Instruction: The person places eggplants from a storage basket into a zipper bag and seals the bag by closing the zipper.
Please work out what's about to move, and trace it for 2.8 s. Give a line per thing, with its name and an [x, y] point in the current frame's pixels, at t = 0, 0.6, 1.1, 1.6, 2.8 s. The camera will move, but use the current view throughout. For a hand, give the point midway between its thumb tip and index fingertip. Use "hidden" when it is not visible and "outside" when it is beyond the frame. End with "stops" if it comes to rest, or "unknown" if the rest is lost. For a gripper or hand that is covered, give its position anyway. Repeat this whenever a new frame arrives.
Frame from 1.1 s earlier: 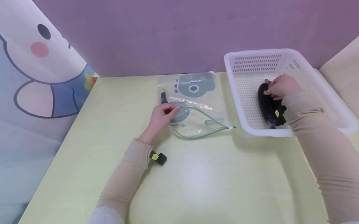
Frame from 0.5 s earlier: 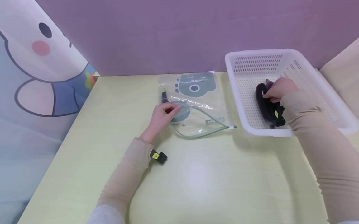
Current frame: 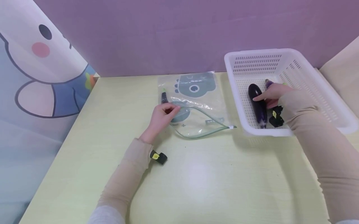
slender dark eggplant: [258, 105] [256, 106] [255, 103] [254, 89] [257, 79]
right hand: [256, 100] [252, 104] [252, 98] [248, 86] [251, 77]

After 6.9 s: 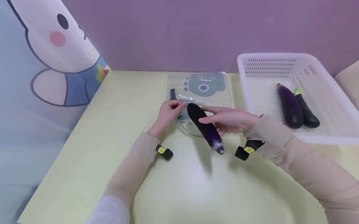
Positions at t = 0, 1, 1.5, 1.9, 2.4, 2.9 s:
slender dark eggplant: [205, 128] [196, 126] [193, 117] [192, 108] [187, 105] [184, 104]
right hand: [198, 115] [193, 119] [190, 110] [189, 103] [185, 101] [182, 101]

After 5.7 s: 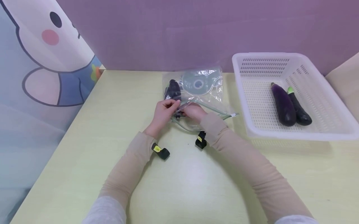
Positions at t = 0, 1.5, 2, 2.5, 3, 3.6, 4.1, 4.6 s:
right hand: [177, 104] [183, 119] [186, 114] [190, 109] [207, 99] [235, 80] [250, 77] [256, 75]

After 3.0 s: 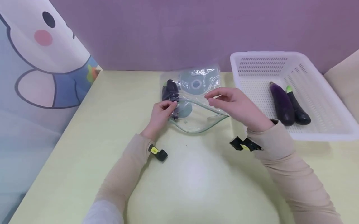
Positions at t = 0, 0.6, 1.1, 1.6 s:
right hand: [205, 100] [234, 79] [248, 77] [255, 75]

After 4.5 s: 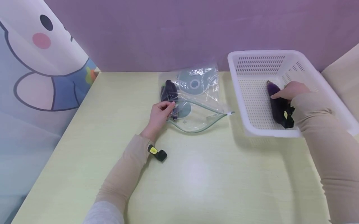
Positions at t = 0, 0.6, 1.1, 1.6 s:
plump purple eggplant: [278, 103] [273, 105] [270, 107] [270, 101]
right hand: [277, 98] [269, 102] [266, 105] [266, 97]

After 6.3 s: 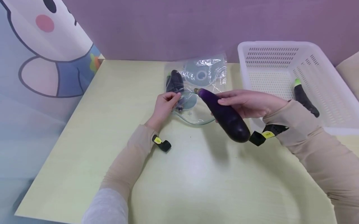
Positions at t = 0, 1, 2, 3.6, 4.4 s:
plump purple eggplant: [225, 116] [205, 129] [194, 114] hidden [188, 92]
right hand: [212, 101] [197, 116] [191, 104] unknown

